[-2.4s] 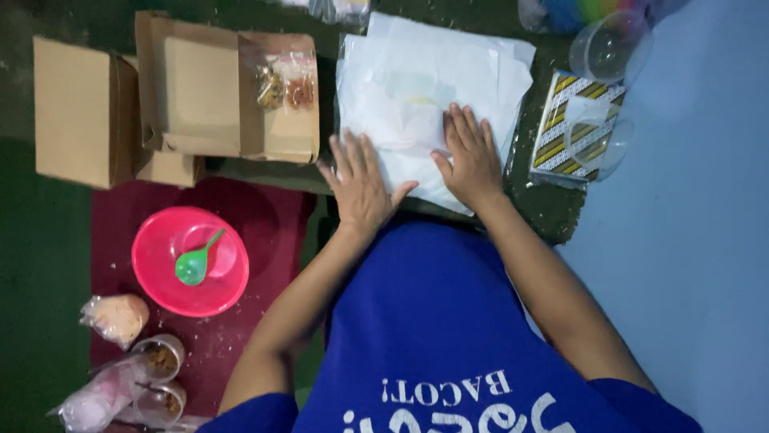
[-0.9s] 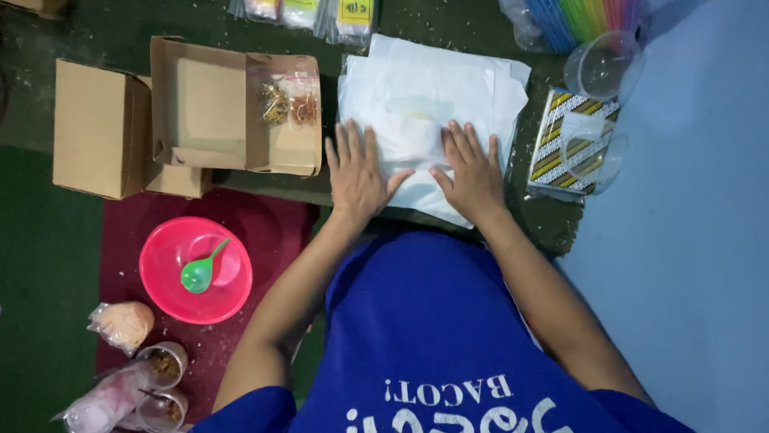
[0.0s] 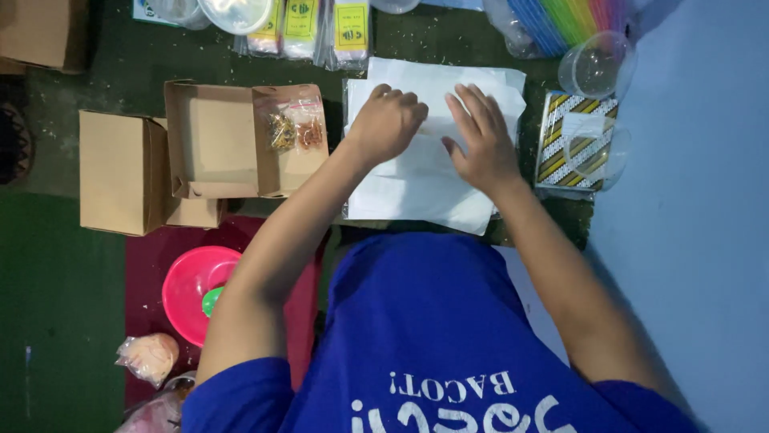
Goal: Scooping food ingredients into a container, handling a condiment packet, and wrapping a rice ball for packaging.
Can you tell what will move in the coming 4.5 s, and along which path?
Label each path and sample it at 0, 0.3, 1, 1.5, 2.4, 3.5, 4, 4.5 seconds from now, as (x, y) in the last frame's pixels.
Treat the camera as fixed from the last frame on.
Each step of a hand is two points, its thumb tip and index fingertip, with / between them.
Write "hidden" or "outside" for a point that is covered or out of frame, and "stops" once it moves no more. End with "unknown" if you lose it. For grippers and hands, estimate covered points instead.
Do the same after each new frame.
rice ball in white wrapping paper: (427, 142) (426, 153) (420, 157) (414, 150) (434, 153) (446, 141) (418, 143) (411, 160)
left hand: (417, 117)/(420, 118) (412, 156)/(417, 149) (397, 175)/(398, 146) (399, 185)/(381, 147) (423, 173)/(424, 148) (426, 171)/(420, 141) (425, 171)/(410, 132) (418, 115)/(407, 105)
right hand: (441, 135)/(447, 97) (437, 134)/(441, 144) (446, 166)/(435, 144) (436, 178)/(449, 132) (436, 180)/(444, 133) (435, 175)/(432, 177) (409, 159)/(415, 145) (400, 177)/(408, 162)

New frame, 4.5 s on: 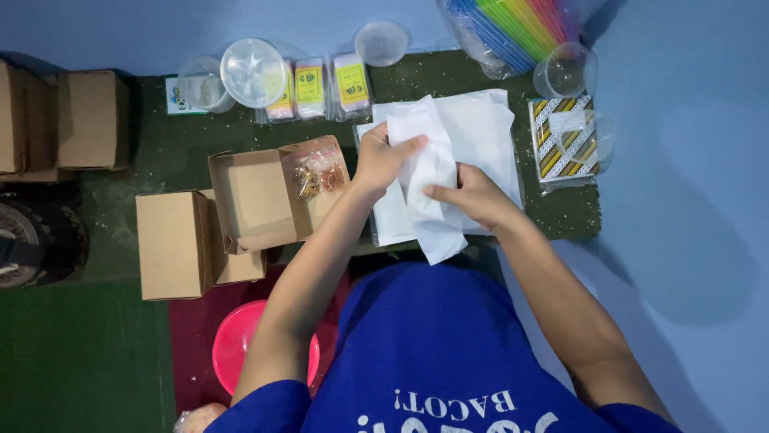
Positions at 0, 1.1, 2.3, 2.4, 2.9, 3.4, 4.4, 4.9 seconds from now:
rice ball in white wrapping paper: (429, 174) (436, 160) (428, 168) (426, 165) (425, 180) (423, 179) (423, 183) (430, 189)
left hand: (427, 136)/(415, 131) (448, 205)/(429, 200) (436, 173)/(418, 154) (433, 161)/(419, 156) (410, 117)/(395, 113) (426, 159)/(408, 126) (371, 126)/(403, 106) (408, 152)/(418, 153)
right hand: (424, 189)/(426, 178) (433, 160)/(436, 154) (418, 191)/(425, 167) (418, 199)/(425, 170) (422, 215)/(425, 182) (422, 213)/(425, 183) (425, 210)/(428, 186) (428, 207)/(432, 180)

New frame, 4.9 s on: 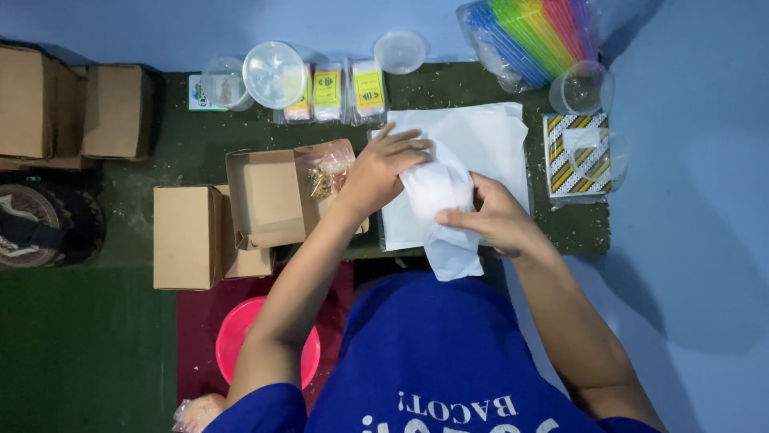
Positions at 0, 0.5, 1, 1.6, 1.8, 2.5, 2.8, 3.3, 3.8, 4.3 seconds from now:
rice ball in white wrapping paper: (440, 198) (443, 192) (440, 193) (449, 179) (453, 176) (459, 170) (461, 171) (455, 173) (442, 193) (429, 199)
left hand: (420, 161)/(430, 163) (430, 180)/(435, 188) (449, 205)/(431, 170) (447, 222)/(439, 214) (442, 227)/(419, 194) (479, 266)/(467, 249) (470, 274)/(463, 268) (392, 182)/(434, 197) (440, 195)/(427, 187) (432, 203)/(417, 189)
right hand: (437, 217)/(443, 190) (437, 187)/(454, 164) (443, 179)/(456, 179) (451, 158)/(468, 150) (453, 154)/(475, 146) (466, 147)/(484, 144) (474, 149)/(492, 144) (461, 164)/(476, 151) (441, 199)/(451, 180) (434, 211)/(440, 185)

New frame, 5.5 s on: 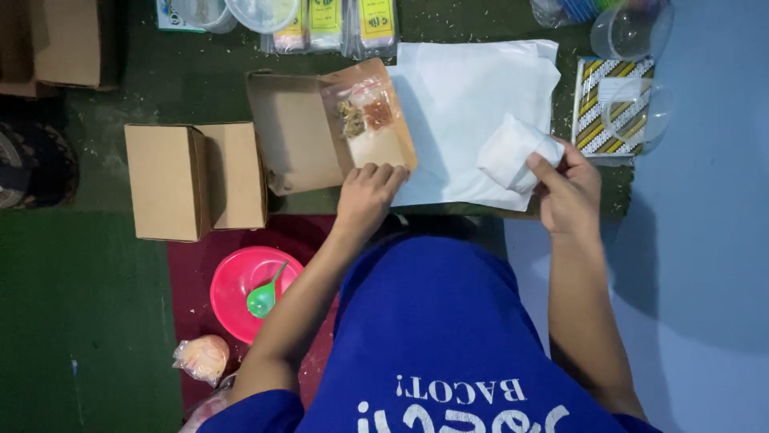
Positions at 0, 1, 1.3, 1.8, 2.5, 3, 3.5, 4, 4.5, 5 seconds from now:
rice ball in white wrapping paper: (519, 154) (364, 151) (366, 147) (366, 147) (366, 147) (366, 147) (366, 147) (366, 147) (366, 147) hidden
brown cardboard food box: (335, 127) (319, 136) (320, 136) (325, 136) (324, 136) (324, 136) (321, 136) (324, 135) (339, 127) (375, 118)
left hand: (395, 178)/(401, 175) (368, 189)/(372, 180) (363, 180)/(367, 168) (383, 173)/(388, 170) (386, 174)/(385, 172) (386, 174)/(387, 173) (387, 174)/(383, 178) (284, 201)/(237, 195) (312, 191)/(282, 163) (391, 177)/(404, 155)
right hand: (525, 158)/(542, 139) (369, 149)/(376, 123) (420, 141)/(399, 132) (402, 172)/(403, 171) (400, 171)/(406, 172) (394, 172)/(401, 169) (396, 172)/(406, 166) (394, 147)/(398, 135) (408, 151)/(407, 141) (409, 159)/(416, 144)

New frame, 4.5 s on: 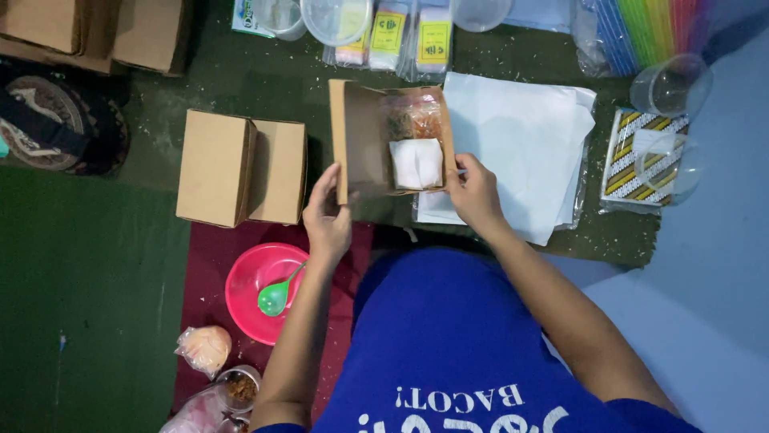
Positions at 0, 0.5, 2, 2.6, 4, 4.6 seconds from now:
brown cardboard food box: (392, 140) (425, 136) (284, 163) (272, 163) stops
left hand: (356, 195)/(335, 165) (435, 192)/(451, 174) (308, 209)/(268, 183) (469, 227)/(470, 182) (378, 332)/(343, 319) (292, 348)/(254, 344)
right hand: (450, 172)/(450, 162) (449, 179)/(457, 166) (417, 210)/(411, 198) (510, 175)/(527, 146) (414, 282)/(391, 260) (305, 312)/(279, 299)

